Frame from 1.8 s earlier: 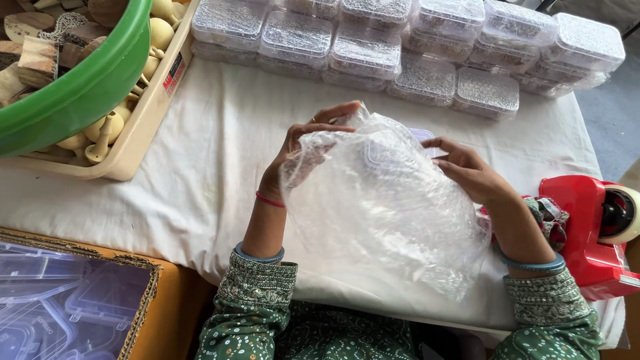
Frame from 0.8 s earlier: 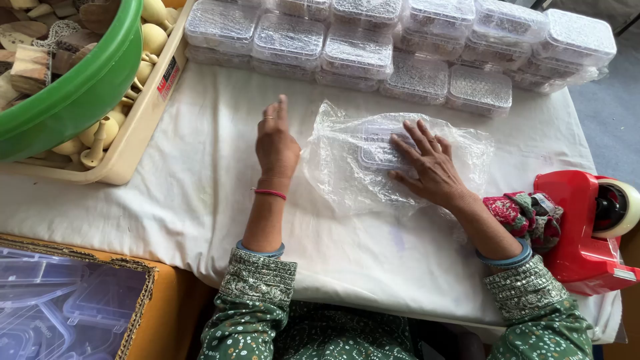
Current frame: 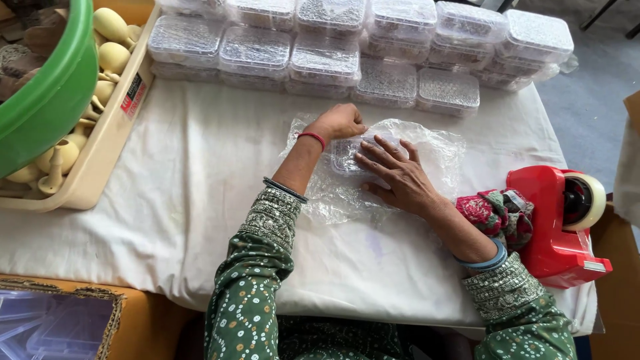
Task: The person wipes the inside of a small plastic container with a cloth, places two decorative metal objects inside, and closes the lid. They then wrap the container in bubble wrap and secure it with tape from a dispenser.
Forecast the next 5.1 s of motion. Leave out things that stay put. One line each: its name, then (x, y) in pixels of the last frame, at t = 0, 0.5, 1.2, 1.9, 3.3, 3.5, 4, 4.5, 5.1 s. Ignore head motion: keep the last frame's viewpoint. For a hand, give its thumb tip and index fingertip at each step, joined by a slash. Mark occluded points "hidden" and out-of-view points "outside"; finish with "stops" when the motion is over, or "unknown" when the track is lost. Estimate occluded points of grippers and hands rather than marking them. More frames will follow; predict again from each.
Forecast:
clear bubble wrap sheet: (375, 168) (364, 164) (364, 173) (365, 161) (373, 155) (370, 159) (366, 164) (368, 164) (372, 164)
left hand: (364, 129)/(361, 128) (365, 104)/(368, 90) (319, 138)/(305, 116) (362, 191)/(357, 130) (357, 185)/(347, 124) (356, 184)/(345, 122) (350, 142)/(342, 113) (362, 187)/(356, 131) (359, 193)/(347, 122)
right hand: (364, 187)/(356, 156) (363, 186)/(357, 154) (391, 150)/(395, 128) (391, 192)/(402, 128) (395, 104)/(401, 95) (363, 147)/(365, 126) (355, 163)/(359, 125) (394, 145)/(395, 122) (387, 184)/(391, 131)

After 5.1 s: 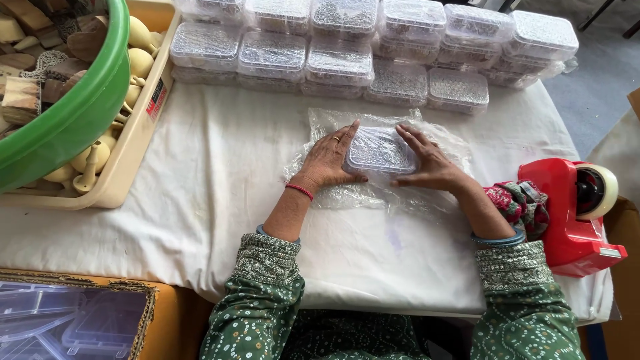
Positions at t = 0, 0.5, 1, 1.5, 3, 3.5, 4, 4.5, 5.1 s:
clear bubble wrap sheet: (380, 160) (397, 168) (390, 139) (387, 135) (385, 135) (383, 133) (382, 134) (380, 131) (383, 143)
small clear plastic container: (382, 152) (399, 150) (385, 153) (382, 152) (385, 152) (384, 151) (387, 151) stops
left hand: (368, 188)/(357, 121) (363, 147)/(358, 130) (312, 107)/(307, 112) (366, 194)/(386, 161) (359, 152)/(356, 133) (354, 144)/(346, 126) (398, 175)/(397, 149) (394, 173)/(396, 146) (389, 168)/(397, 146)
right hand: (395, 179)/(399, 129) (443, 147)/(447, 148) (469, 118)/(464, 125) (407, 193)/(408, 155) (432, 140)/(428, 133) (409, 155)/(405, 141) (443, 130)/(443, 121) (401, 106)/(397, 91) (399, 149)/(401, 146)

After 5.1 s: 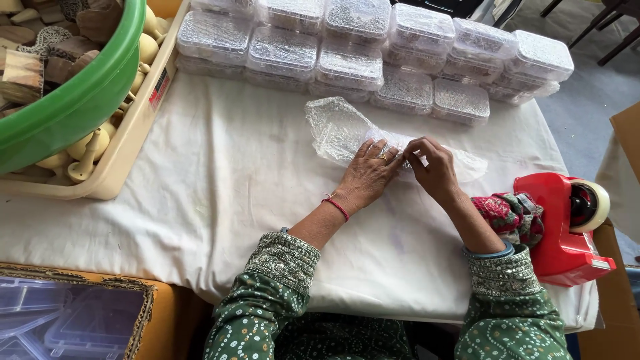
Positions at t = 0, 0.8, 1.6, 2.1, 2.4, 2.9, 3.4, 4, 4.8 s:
left hand: (394, 171)/(403, 150) (388, 178)/(389, 154) (390, 177)/(399, 156) (391, 169)/(398, 154) (350, 137)/(353, 132) (320, 135)/(305, 101) (346, 139)/(377, 109) (359, 154)/(364, 151) (350, 168)/(341, 164)
right hand: (407, 153)/(409, 150) (410, 173)/(406, 167) (439, 174)/(435, 170) (418, 129)/(419, 116) (390, 143)/(392, 125) (390, 145)/(392, 127) (391, 146)/(393, 128) (390, 148)/(389, 126) (392, 158)/(373, 151)

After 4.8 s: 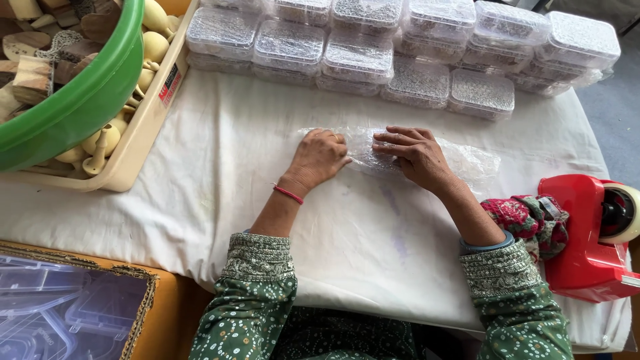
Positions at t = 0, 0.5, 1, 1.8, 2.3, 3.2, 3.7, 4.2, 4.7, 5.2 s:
left hand: (350, 164)/(341, 159) (316, 149)/(296, 151) (357, 152)/(362, 137) (398, 176)/(407, 146) (395, 179)/(408, 151) (394, 184)/(407, 161) (394, 182)/(406, 161) (396, 176)/(405, 160) (380, 181)/(382, 136) (376, 180)/(384, 153)
right hand: (394, 156)/(372, 147) (391, 158)/(370, 148) (389, 160)/(371, 148) (397, 163)/(409, 131) (428, 169)/(425, 156) (437, 188)/(431, 181) (428, 171)/(432, 147) (443, 170)/(438, 153) (403, 182)/(398, 157) (405, 182)/(400, 161)

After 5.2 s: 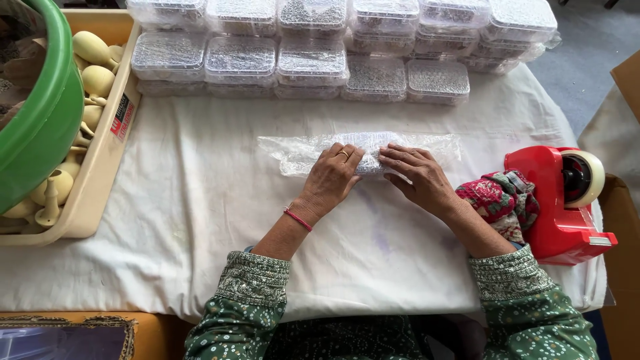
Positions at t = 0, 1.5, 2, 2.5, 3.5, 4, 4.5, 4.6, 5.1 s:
piece of clear tape: hidden hidden hidden hidden (589, 212) (597, 227) (588, 248) (591, 251) (443, 186)

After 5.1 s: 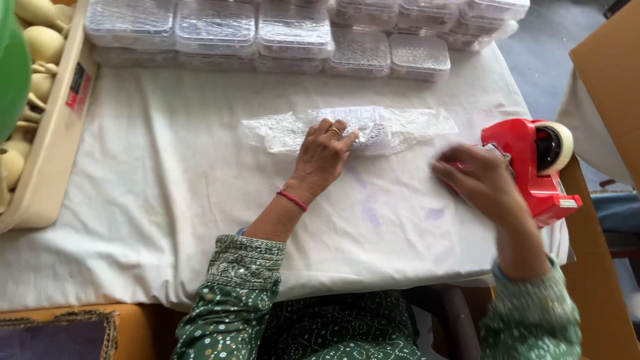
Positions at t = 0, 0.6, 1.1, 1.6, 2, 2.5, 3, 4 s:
piece of clear tape: (436, 164) (366, 131) (366, 133) hidden hidden hidden hidden hidden
left hand: (345, 150)/(355, 133) (344, 143)/(356, 132) (344, 144)/(354, 133) (349, 145)/(352, 129) (285, 102)/(279, 90) (281, 127)/(243, 102) (275, 121)/(261, 111) (290, 120)/(266, 103)
right hand: (437, 168)/(436, 162) (365, 124)/(371, 126) (364, 131)/(387, 123) (382, 108)/(388, 103) (323, 128)/(318, 112) (321, 131)/(315, 130) (315, 129)/(311, 112) (313, 145)/(315, 133)

